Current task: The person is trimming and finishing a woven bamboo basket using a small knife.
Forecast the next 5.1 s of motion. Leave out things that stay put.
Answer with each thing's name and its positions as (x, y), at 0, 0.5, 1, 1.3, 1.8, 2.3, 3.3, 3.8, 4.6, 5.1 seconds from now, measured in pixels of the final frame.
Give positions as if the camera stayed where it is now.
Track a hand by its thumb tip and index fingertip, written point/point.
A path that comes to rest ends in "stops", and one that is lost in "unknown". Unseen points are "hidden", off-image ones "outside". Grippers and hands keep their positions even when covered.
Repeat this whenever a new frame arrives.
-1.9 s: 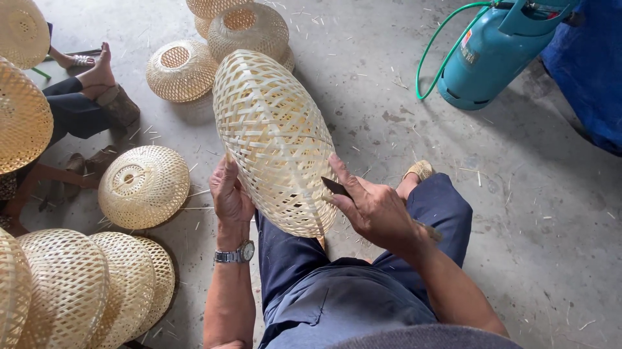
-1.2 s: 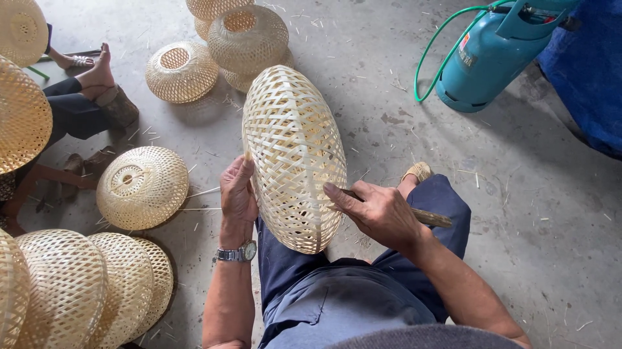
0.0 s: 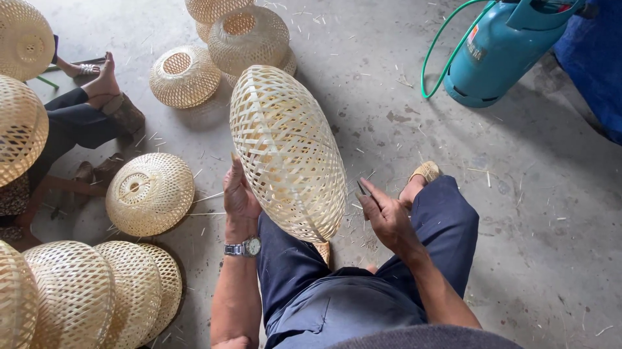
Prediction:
woven bamboo basket: (288, 153) (295, 155) (302, 169) (299, 168) (283, 162) (272, 158) (269, 172) (271, 178) (281, 179) (282, 178)
small knife with wooden handle: (374, 204) (365, 210) (359, 206) (361, 207) (350, 207) (367, 201) (367, 194) (361, 198) (370, 195) (372, 194)
left hand: (233, 160)/(247, 149) (243, 161)/(257, 153) (253, 166)/(269, 157) (253, 167)/(267, 159) (250, 169)/(258, 157) (253, 176)/(256, 162) (272, 176)/(265, 156) (275, 177)/(272, 159) (287, 177)/(284, 160) (290, 178)/(286, 161)
right hand: (363, 199)/(364, 180) (332, 212)/(339, 178) (327, 223)/(330, 185) (328, 225)/(333, 189) (321, 211)/(324, 186) (331, 198)/(338, 165) (334, 201)/(341, 167) (318, 217)/(319, 183) (325, 219)/(324, 180) (325, 220)/(323, 179)

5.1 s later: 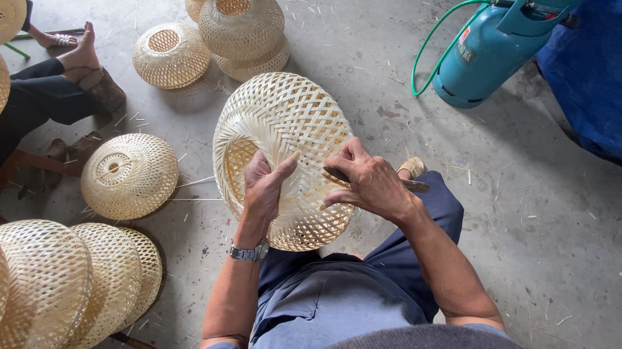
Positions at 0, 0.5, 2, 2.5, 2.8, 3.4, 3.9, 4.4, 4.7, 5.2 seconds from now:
woven bamboo basket: (284, 161) (285, 161) (289, 160) (293, 160) (290, 162) (294, 162) (284, 153) (262, 137) (264, 140) (256, 146)
small knife with wooden handle: (375, 182) (377, 185) (378, 170) (371, 176) (394, 174) (394, 174) (395, 176) (395, 201) (394, 199) (361, 192)
left hand: (292, 161)/(288, 144) (297, 159)/(292, 142) (295, 165)/(291, 144) (297, 166)/(296, 143) (298, 167)/(299, 143) (299, 168)/(304, 141) (291, 163)/(292, 136) (292, 158)/(277, 136) (294, 158)/(280, 137) (304, 165)/(285, 150)
right hand: (325, 206)/(326, 164) (329, 205)/(329, 169) (343, 190)/(350, 160) (340, 201)/(345, 168) (357, 180)/(347, 164) (356, 182)/(351, 170) (375, 167)/(379, 135) (347, 187)/(350, 151) (341, 186)/(346, 145) (337, 176)/(337, 151)

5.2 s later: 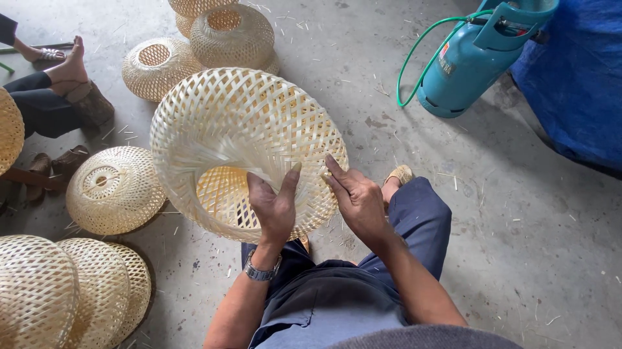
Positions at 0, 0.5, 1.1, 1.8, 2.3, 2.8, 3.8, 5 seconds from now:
woven bamboo basket: (249, 153) (262, 154) (267, 152) (275, 159) (282, 164) (292, 174) (291, 170) (258, 164)
small knife with wooden handle: (352, 197) (376, 180) (404, 180) (386, 213) (393, 199) (374, 175) (371, 188) hidden
left hand: (296, 171)/(277, 157) (280, 164)/(266, 149) (293, 167)/(280, 145) (283, 167)/(276, 144) (284, 168)/(278, 146) (285, 175)/(285, 152) (300, 170)/(297, 148) (296, 182)/(280, 159)
right hand: (328, 182)/(328, 158) (366, 176)/(366, 152) (342, 192)/(326, 157) (390, 166)/(382, 152) (374, 184)/(370, 176) (344, 198)/(344, 167) (328, 212)/(326, 182) (343, 179)/(338, 154)

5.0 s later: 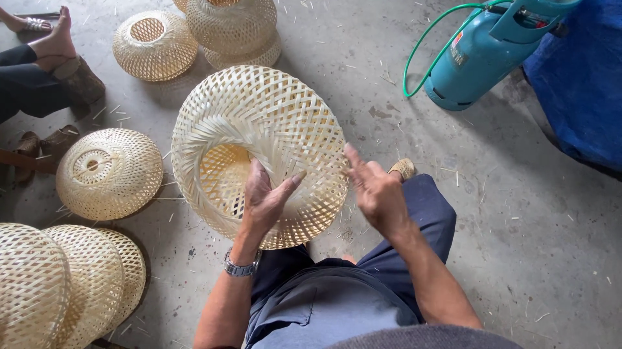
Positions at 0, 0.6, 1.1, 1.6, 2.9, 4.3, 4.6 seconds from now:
woven bamboo basket: (259, 156) (271, 167) (266, 148) (263, 144) (274, 145) (264, 153) (260, 148)
small knife with wooden handle: hidden (371, 208) (374, 216) (366, 201) (372, 210) (404, 202) (377, 197)
left hand: (299, 177)/(282, 151) (290, 184)/(289, 166) (278, 169)/(259, 139) (292, 178)/(269, 143) (293, 174)/(283, 157) (280, 180)/(273, 163) (281, 184)/(273, 164)
right hand: (348, 175)/(343, 148) (342, 189)/(345, 168) (348, 195)/(355, 167) (330, 184)/(344, 149) (337, 193)/(361, 161) (389, 152)/(396, 131) (349, 175)/(361, 148)

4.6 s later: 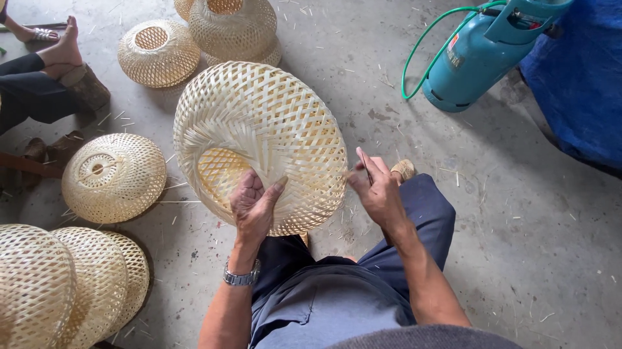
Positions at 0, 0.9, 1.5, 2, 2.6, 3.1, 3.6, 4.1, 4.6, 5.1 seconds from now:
woven bamboo basket: (260, 148) (272, 150) (258, 166) (251, 177) (260, 176) (274, 141) (295, 123) (337, 106) (321, 146) (375, 142)
small knife with wooden handle: (376, 197) (369, 204) (342, 204) (333, 200) (352, 198) (392, 215) (385, 240) (395, 239) (460, 191) (495, 200)
left hand: (281, 184)/(274, 164) (287, 166)/(290, 155) (297, 172)/(300, 165) (302, 180)/(306, 181) (294, 176)/(294, 184) (302, 167)/(297, 171) (313, 143)/(306, 140) (269, 144)/(292, 133) (242, 177)/(266, 161) (248, 160)/(272, 143)
right hand: (349, 175)/(360, 148) (333, 183)/(345, 150) (320, 192)/(326, 152) (312, 191)/(312, 160) (333, 182)/(333, 160) (380, 171)/(381, 151) (384, 206)/(378, 203) (407, 176)/(388, 165) (448, 188)/(455, 138) (501, 195)/(480, 143)

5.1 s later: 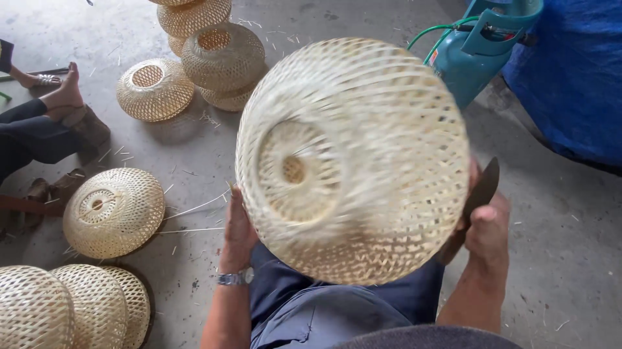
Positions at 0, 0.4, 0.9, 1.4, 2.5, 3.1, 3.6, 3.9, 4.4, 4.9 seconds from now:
woven bamboo basket: (352, 161) (304, 152) (331, 159) (347, 137) (305, 157) (308, 171) (278, 170) (273, 169) (289, 172) (287, 169)
small knife with wooden handle: (469, 211) (373, 250) (421, 252) (452, 218) (382, 212) (426, 194) (352, 210) (343, 206) (422, 202) (398, 207)
left hand: (232, 186)/(258, 168) (256, 166)/(209, 117) (243, 176)/(216, 130) (222, 154)/(221, 119) (282, 166)/(279, 150) (285, 170)/(286, 147) (293, 180)/(283, 152) (291, 184)/(280, 155) (290, 185)/(280, 158) (318, 195)/(293, 161)
right hand: (472, 206)/(452, 156) (392, 179)/(367, 174) (450, 172)/(423, 158) (493, 143)/(458, 133) (382, 176)/(368, 185) (443, 154)/(426, 140) (328, 206)/(331, 161) (320, 199)/(315, 164) (416, 155)/(424, 127) (339, 204)/(330, 155)

